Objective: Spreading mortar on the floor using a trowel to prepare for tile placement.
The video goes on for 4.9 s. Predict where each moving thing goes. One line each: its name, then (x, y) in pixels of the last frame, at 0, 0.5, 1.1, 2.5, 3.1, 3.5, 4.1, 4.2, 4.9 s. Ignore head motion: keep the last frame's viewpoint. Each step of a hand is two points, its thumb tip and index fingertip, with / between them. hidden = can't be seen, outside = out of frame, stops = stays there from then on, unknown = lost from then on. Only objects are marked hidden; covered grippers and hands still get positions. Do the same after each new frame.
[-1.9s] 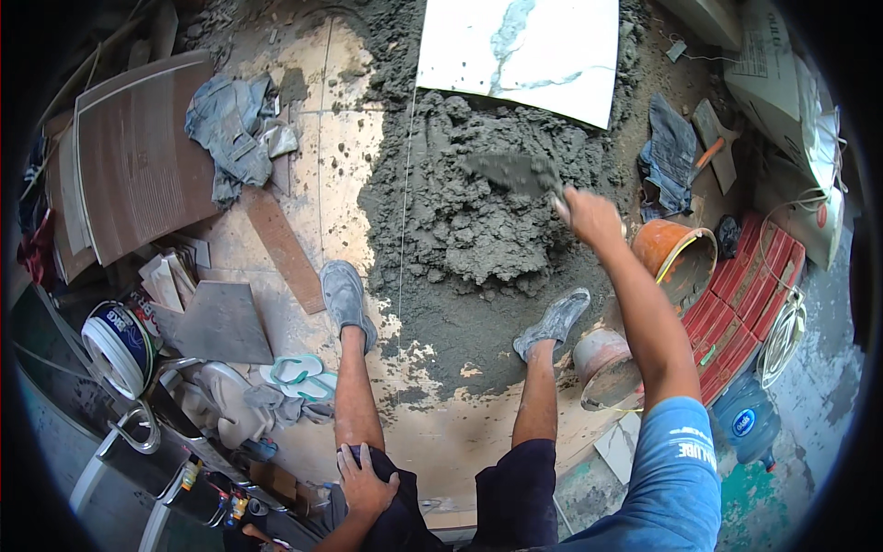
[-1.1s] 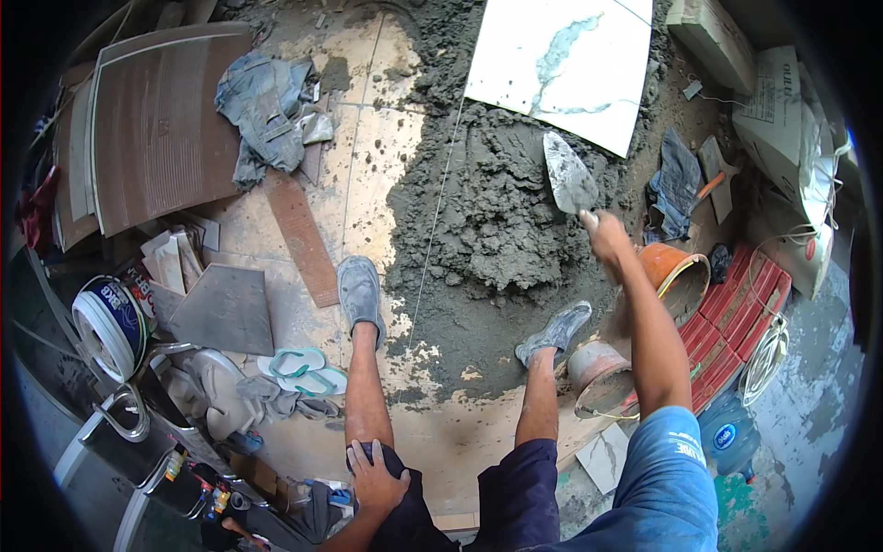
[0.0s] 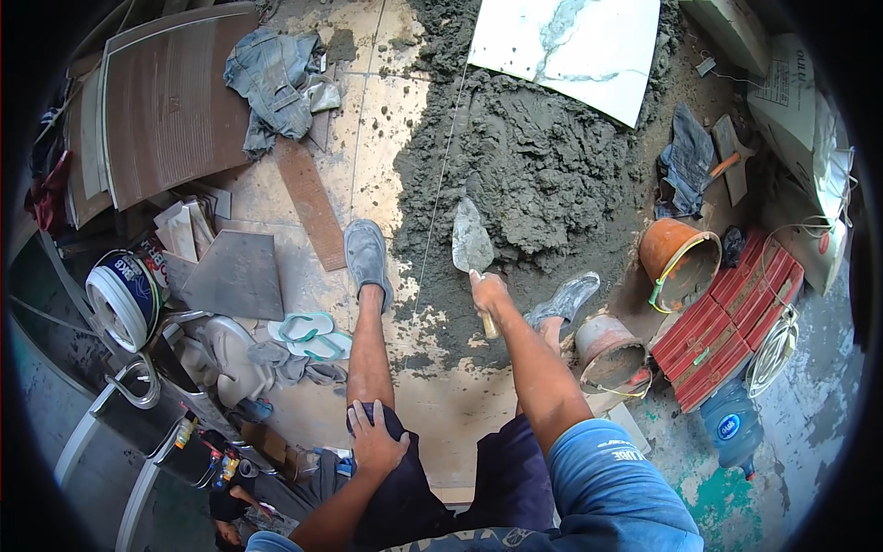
steel trowel with wooden handle: (473, 253) (546, 239) (516, 264) (487, 255) (599, 207) (531, 246) (523, 276) (529, 267) (489, 191)
right hand: (473, 268)/(481, 283) (540, 262)/(544, 274) (519, 282)/(520, 299) (496, 275)/(507, 281) (581, 235)/(582, 253) (540, 269)/(547, 275) (535, 290)/(544, 291) (538, 276)/(549, 278) (503, 219)/(502, 240)

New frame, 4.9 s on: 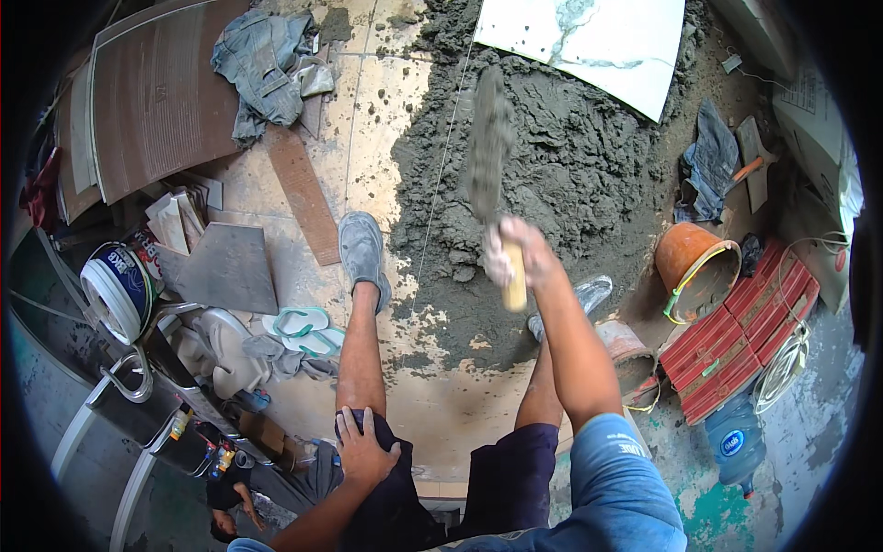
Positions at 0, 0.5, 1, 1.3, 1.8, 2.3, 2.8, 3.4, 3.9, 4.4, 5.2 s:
steel trowel with wooden handle: (490, 186) (527, 149) (531, 124) (524, 130) (520, 120) (507, 145) (540, 124) (502, 214) (522, 136) (521, 162) (552, 214)
right hand: (504, 219)/(502, 243) (538, 176)/(554, 187) (538, 143)/(554, 156) (542, 146)/(560, 159) (526, 137)/(546, 170) (521, 165)/(541, 204) (553, 146)/(555, 162) (526, 231)/(543, 240) (546, 170)/(555, 165) (545, 207)/(549, 197) (569, 253)/(580, 246)

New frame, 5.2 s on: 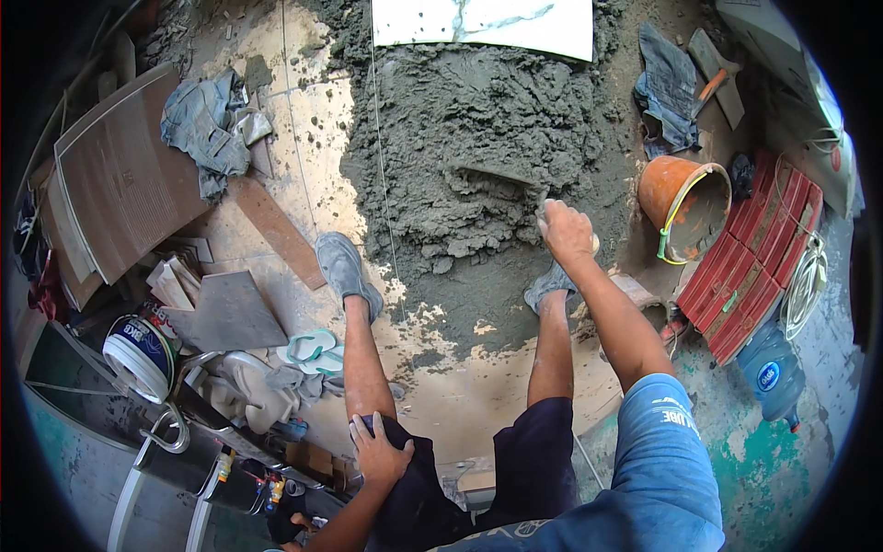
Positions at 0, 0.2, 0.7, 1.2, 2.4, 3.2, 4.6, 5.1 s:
steel trowel with wooden handle: (513, 182) (507, 186) (484, 247) (614, 138) (633, 5) (623, 30) (555, 228) (532, 250)
left hand: (412, 444)/(373, 414) (409, 443)/(371, 413) (406, 444)/(369, 413) (403, 442)/(366, 411) (446, 427)/(403, 404) (449, 424)/(403, 404) (395, 445)/(358, 403) (390, 446)/(370, 409)
right hand: (541, 217)/(550, 208) (531, 229)/(541, 224) (506, 282)/(512, 274) (584, 176)/(596, 183) (625, 23)/(627, 33) (620, 48)/(624, 61) (566, 245)/(571, 255) (534, 276)/(538, 278)

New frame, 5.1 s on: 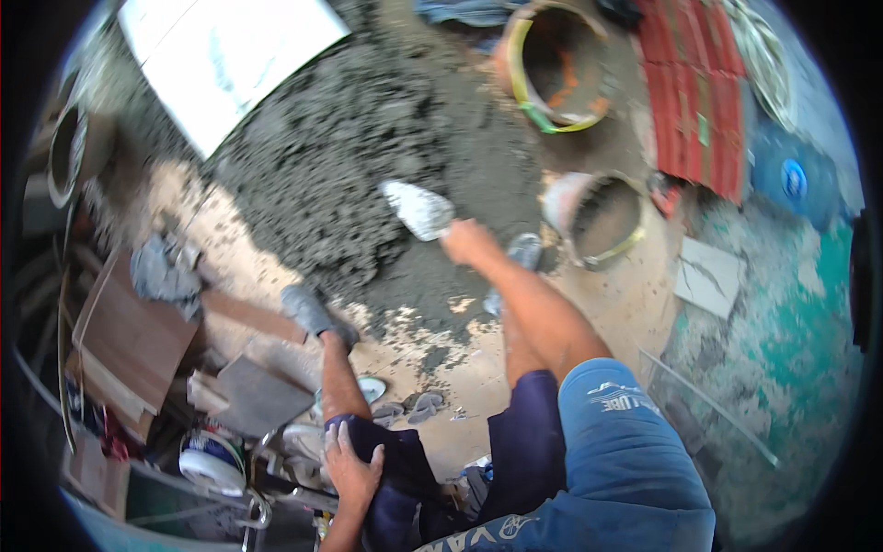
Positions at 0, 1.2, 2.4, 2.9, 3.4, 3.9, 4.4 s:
steel trowel with wooden handle: (426, 215) (604, 235) (588, 245) (511, 241) (474, 253) (371, 181) (360, 190)
left hand: (376, 450)/(339, 423) (565, 192)/(562, 185) (570, 205)/(560, 203) (394, 373)/(369, 347) (392, 464)/(353, 444) (393, 463)/(357, 440) (395, 463)/(359, 438)
right hand: (440, 236)/(454, 234) (600, 272)/(603, 267) (589, 279)/(586, 281) (498, 277)/(500, 273) (461, 272)/(455, 285) (380, 199)/(386, 218) (381, 200)/(404, 211)

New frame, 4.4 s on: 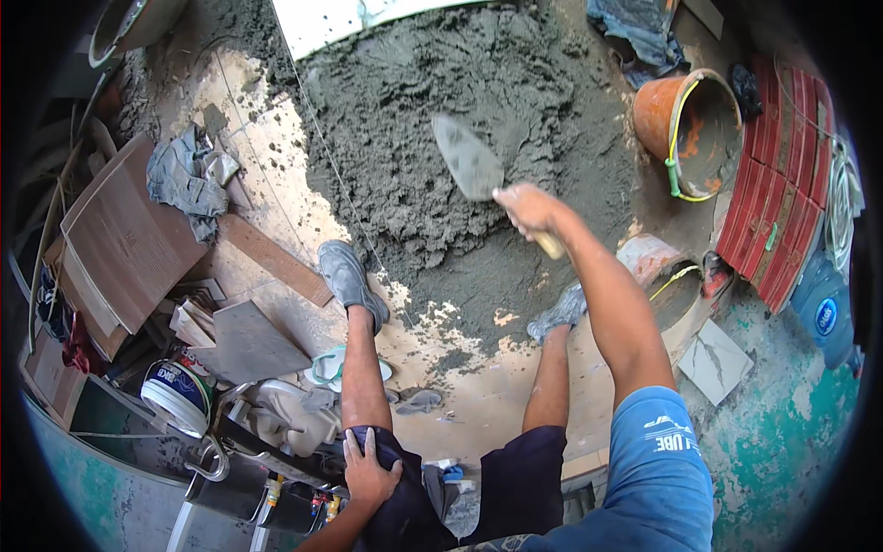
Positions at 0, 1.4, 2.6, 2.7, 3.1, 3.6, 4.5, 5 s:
steel trowel with wooden handle: (477, 170) (467, 94) (437, 173) (447, 202) (413, 140) (440, 210) (414, 156) (402, 118)
left hand: (401, 466)/(369, 431) (412, 464)/(381, 429) (410, 465)/(379, 430) (408, 459)/(376, 423) (319, 203)/(343, 188) (355, 188)/(360, 171) (339, 185)/(361, 164) (328, 178)/(347, 153)
right hand: (498, 190)/(517, 213) (456, 126)/(482, 133) (480, 199)/(482, 186) (490, 223)/(492, 208) (445, 141)/(464, 130) (463, 219)/(485, 216) (454, 153)/(465, 161) (433, 126)/(456, 118)

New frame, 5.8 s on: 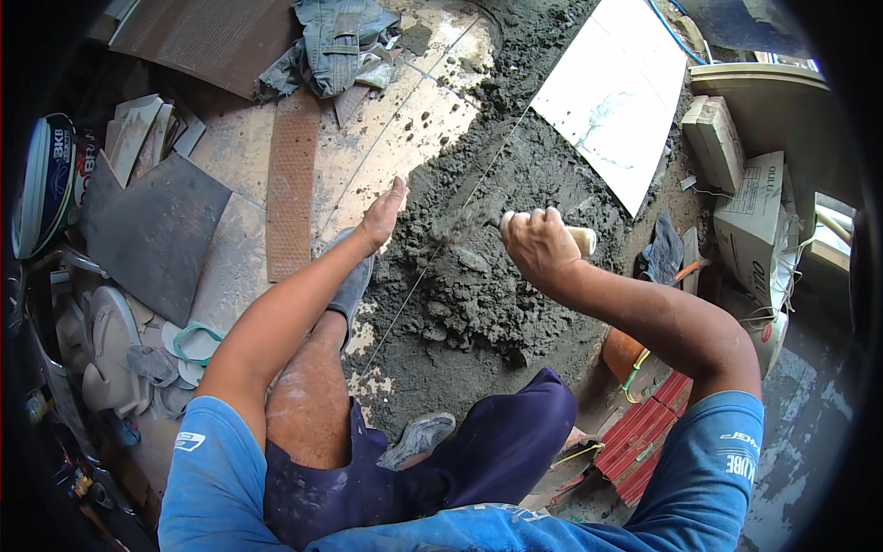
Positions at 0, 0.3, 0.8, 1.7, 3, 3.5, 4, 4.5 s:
steel trowel with wooden handle: (480, 221) (522, 147) (523, 156) (495, 286) (524, 267) (535, 216) (526, 186) (615, 220)
left hand: (400, 176)/(407, 180) (395, 173)/(404, 178) (424, 187)/(430, 195) (424, 231)/(426, 232) (417, 247)/(413, 248) unknown
right hand: (530, 234)/(531, 218) (569, 159)/(572, 150) (563, 187)/(567, 177) (513, 311)/(518, 335) (531, 305)/(541, 310) (536, 256)/(544, 267) (536, 221)/(540, 232) (610, 254)/(618, 261)

